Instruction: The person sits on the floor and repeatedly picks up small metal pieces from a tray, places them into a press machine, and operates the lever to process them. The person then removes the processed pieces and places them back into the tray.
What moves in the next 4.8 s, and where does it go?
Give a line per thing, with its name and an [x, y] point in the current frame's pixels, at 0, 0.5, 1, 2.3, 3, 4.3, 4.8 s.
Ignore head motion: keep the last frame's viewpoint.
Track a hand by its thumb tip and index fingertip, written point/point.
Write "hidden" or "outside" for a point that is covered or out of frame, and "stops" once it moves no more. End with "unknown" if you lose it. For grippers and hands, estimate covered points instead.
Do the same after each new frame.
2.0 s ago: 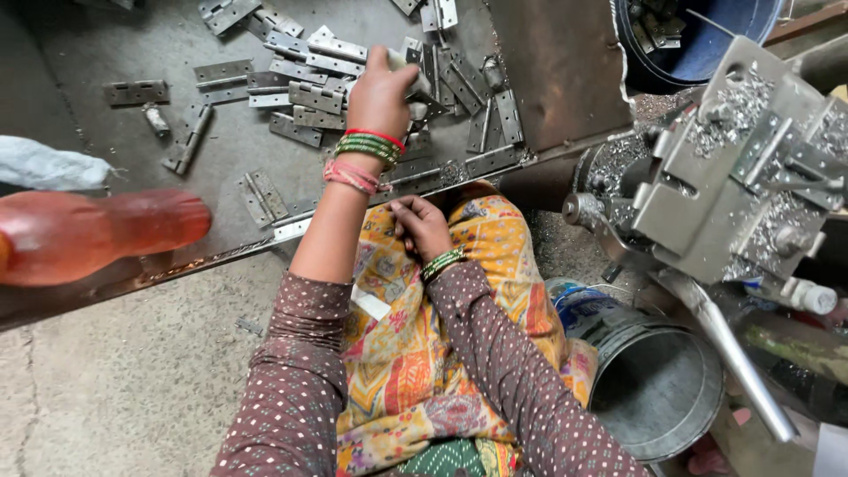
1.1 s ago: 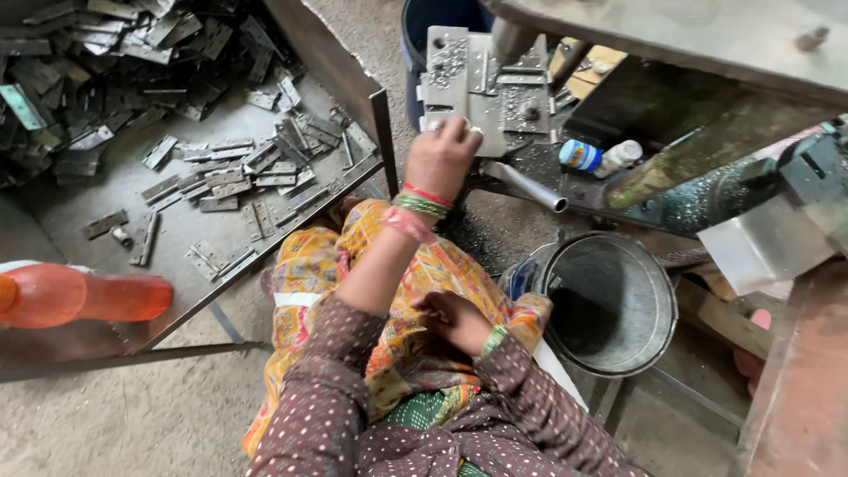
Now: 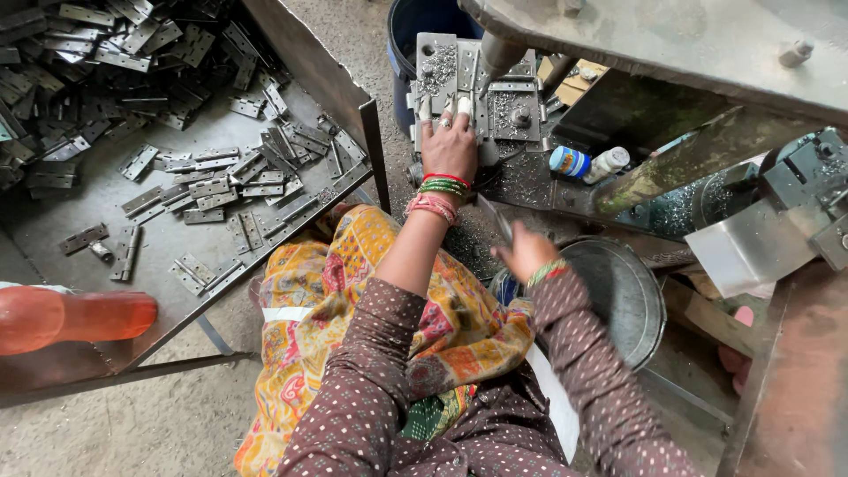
small steel hinge: [468, 111] [468, 102] [469, 94] [471, 117] [470, 112] [471, 121] [472, 101]
left hand: [468, 133]/[469, 133] [469, 125]/[468, 128] [465, 130]/[466, 133] [462, 151]/[464, 152] [467, 130]/[466, 119] [467, 135]/[469, 121] [471, 125]/[471, 124]
right hand: [493, 248]/[515, 233] [495, 250]/[521, 243] [487, 255]/[510, 245] [498, 230]/[515, 214] [502, 225]/[521, 208] [486, 251]/[510, 238] [491, 248]/[516, 241]

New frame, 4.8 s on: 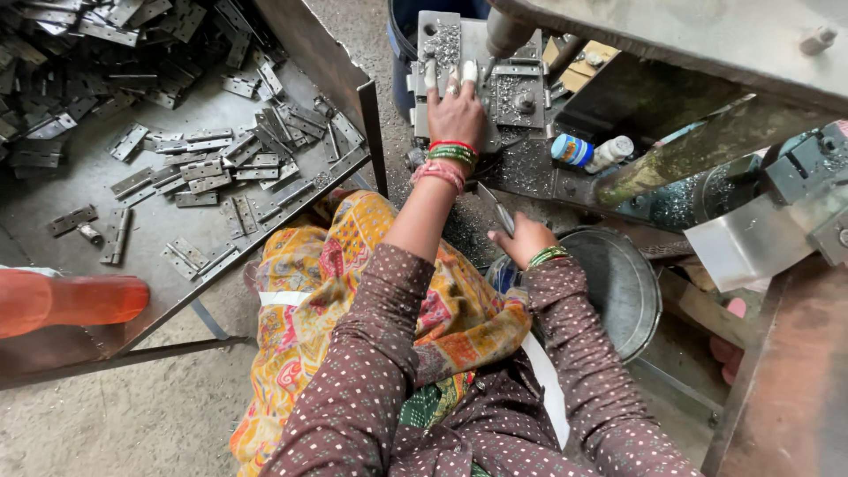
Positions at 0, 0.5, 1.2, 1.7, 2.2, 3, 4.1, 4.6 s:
steel lever handle: [501, 213] [497, 222] [514, 215] [530, 215] [530, 215] [500, 205] [495, 231] [498, 218]
small steel hinge: [474, 82] [474, 78] [474, 63] [474, 63] [474, 63] [474, 63] [473, 47] [472, 46]
small steel hinge: hidden hidden hidden hidden [257, 142] [426, 105] [474, 97] [472, 92]
left hand: [473, 108]/[472, 107] [468, 117]/[468, 120] [429, 143]/[427, 122] [279, 135]/[284, 122] [274, 155]/[265, 143] [415, 129]/[426, 107] [472, 124]/[472, 124] [468, 124]/[470, 122]
right hand: [490, 235]/[515, 228] [488, 243]/[511, 228] [503, 231]/[526, 221] [526, 231]/[545, 213] [524, 231]/[543, 212] [494, 222]/[511, 207] [489, 246]/[507, 235] [487, 237]/[511, 230]

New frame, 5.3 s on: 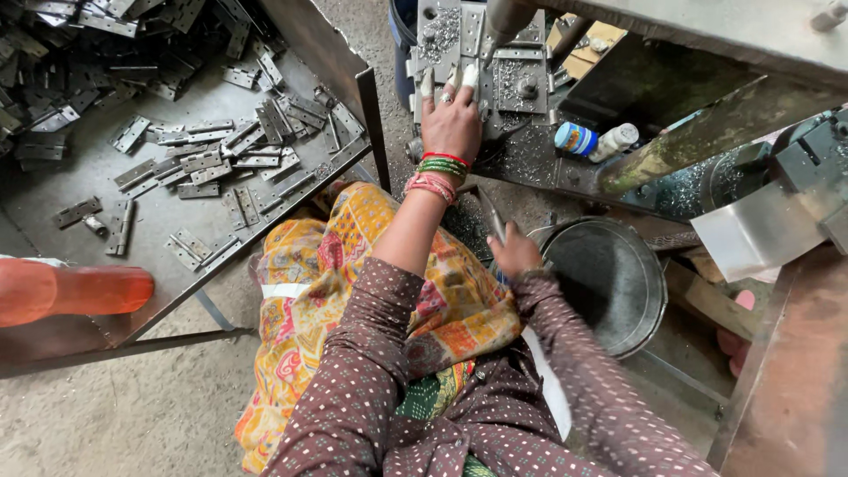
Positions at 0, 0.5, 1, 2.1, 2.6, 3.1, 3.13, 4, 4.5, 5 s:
steel lever handle: [494, 221] [502, 197] [501, 201] [499, 203] [494, 215] [490, 220] [490, 221] [505, 197] stops
small steel hinge: [474, 78] [475, 71] [473, 64] [472, 46] [470, 43] [472, 43] [471, 43] [475, 132] [452, 99] [477, 110]
left hand: [474, 111]/[473, 108] [474, 105]/[473, 109] [471, 91]/[469, 92] [462, 72]/[466, 76] [458, 72]/[463, 80] [461, 72]/[466, 76] [461, 72]/[466, 76] [470, 148]/[474, 132] [451, 116]/[449, 101] [477, 136]/[474, 130]
right hand: [485, 229]/[505, 225] [491, 221]/[520, 211] [490, 223]/[517, 217] [486, 226]/[514, 216] [483, 232]/[504, 228] [484, 232]/[501, 226] [483, 232]/[501, 226] [516, 188]/[533, 175] [511, 192]/[522, 185] [514, 194]/[522, 186]

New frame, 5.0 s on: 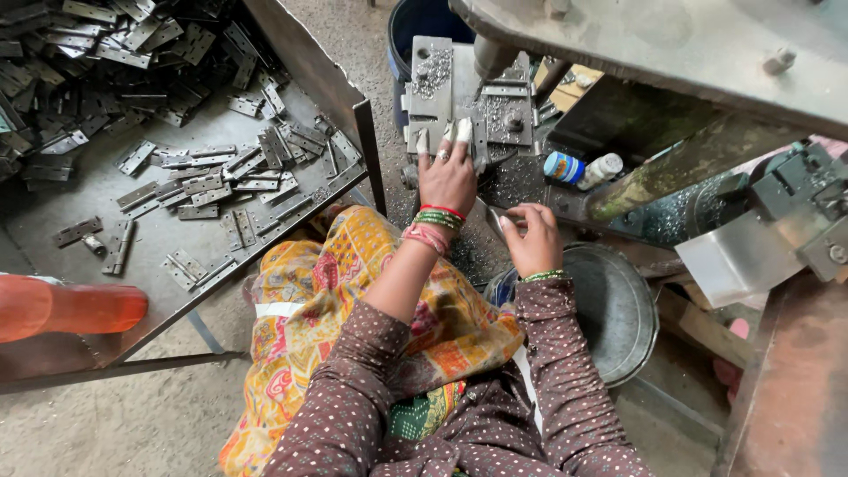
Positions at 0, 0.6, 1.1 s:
steel lever handle: [494, 221] [488, 244] [486, 247]
small steel hinge: [468, 140] [465, 113] [465, 115]
left hand: [469, 164]/[466, 159] [464, 138]/[464, 134] [463, 140]/[464, 135]
right hand: [504, 220]/[512, 212] [474, 256]/[497, 244] [480, 258]/[498, 247]

